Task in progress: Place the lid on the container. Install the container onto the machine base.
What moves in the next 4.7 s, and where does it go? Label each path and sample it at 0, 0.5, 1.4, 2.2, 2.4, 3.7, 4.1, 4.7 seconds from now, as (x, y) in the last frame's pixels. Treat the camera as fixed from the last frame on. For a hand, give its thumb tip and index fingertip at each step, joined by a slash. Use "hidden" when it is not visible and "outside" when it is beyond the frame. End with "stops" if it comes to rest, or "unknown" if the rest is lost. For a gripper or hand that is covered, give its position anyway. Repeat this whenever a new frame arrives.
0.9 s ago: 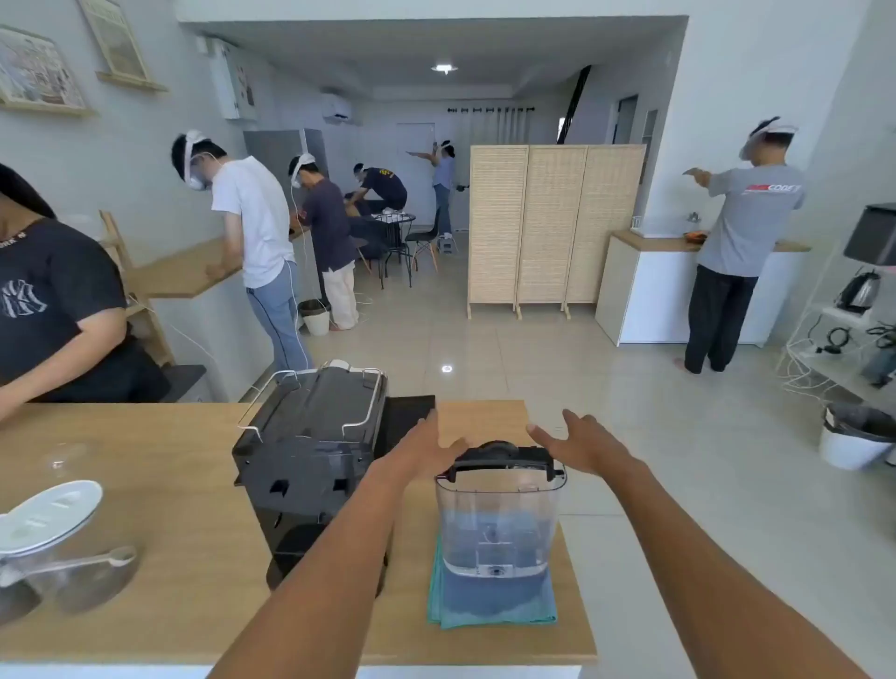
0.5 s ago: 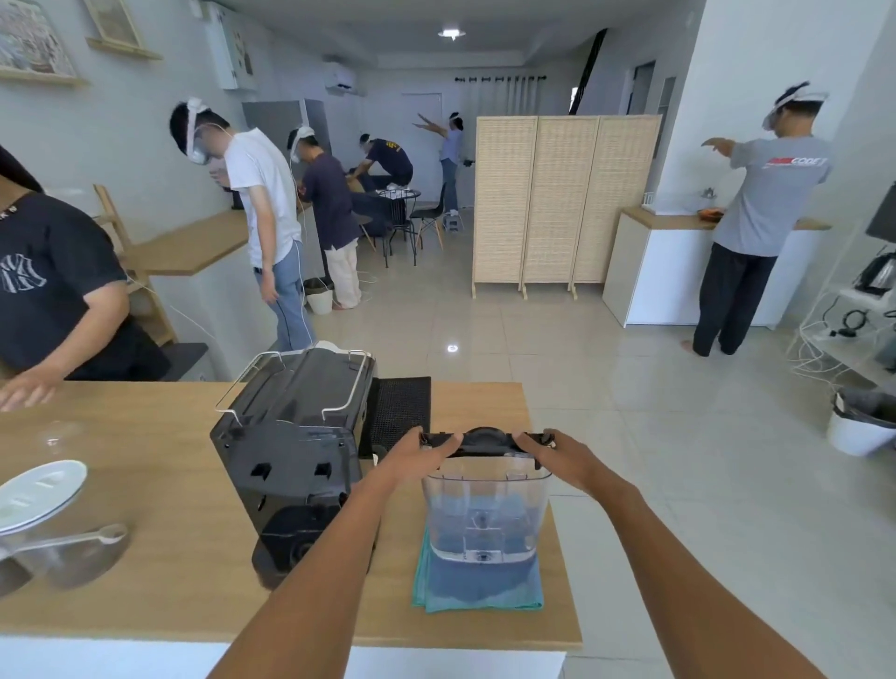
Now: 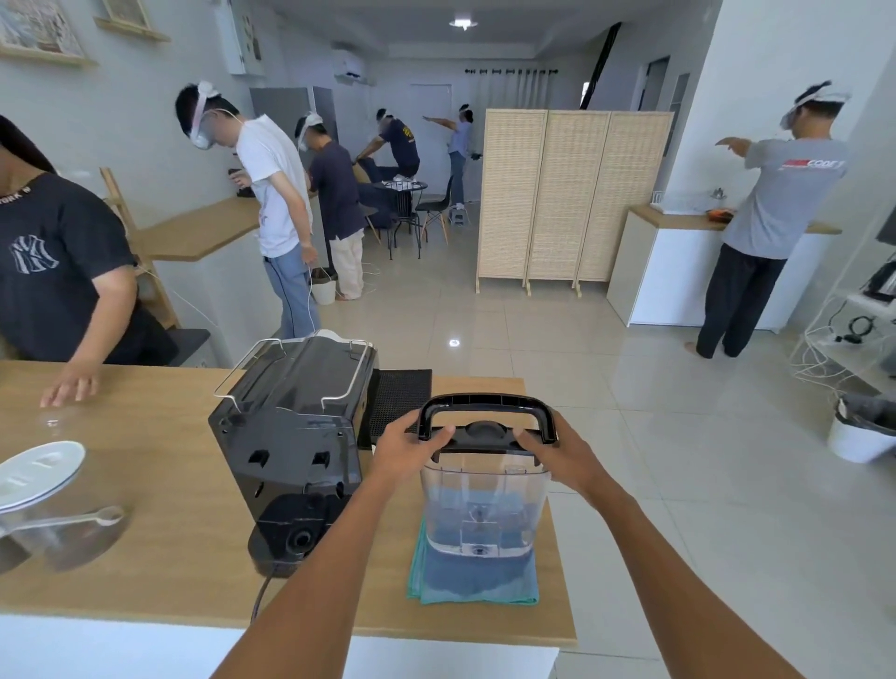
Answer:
clear plastic water tank: (483, 501) (483, 503) (486, 502) (486, 505) (483, 505) (285, 518) (242, 498) (230, 491)
black water tank lid: (486, 423) (487, 427) (486, 433) (488, 446) (487, 448) (298, 446) (259, 431) (249, 425)
left hand: (457, 427)/(445, 416) (448, 436)/(437, 417) (430, 412)/(438, 405) (472, 476)/(419, 412) (473, 492)/(421, 413) (271, 505)/(223, 426) (250, 478)/(195, 406) (241, 467)/(187, 402)
right hand: (515, 429)/(526, 409) (530, 408)/(525, 407) (536, 408)/(536, 402) (526, 467)/(550, 418) (510, 494)/(544, 424) (345, 500)/(401, 417) (302, 476)/(359, 405) (290, 466)/(340, 405)

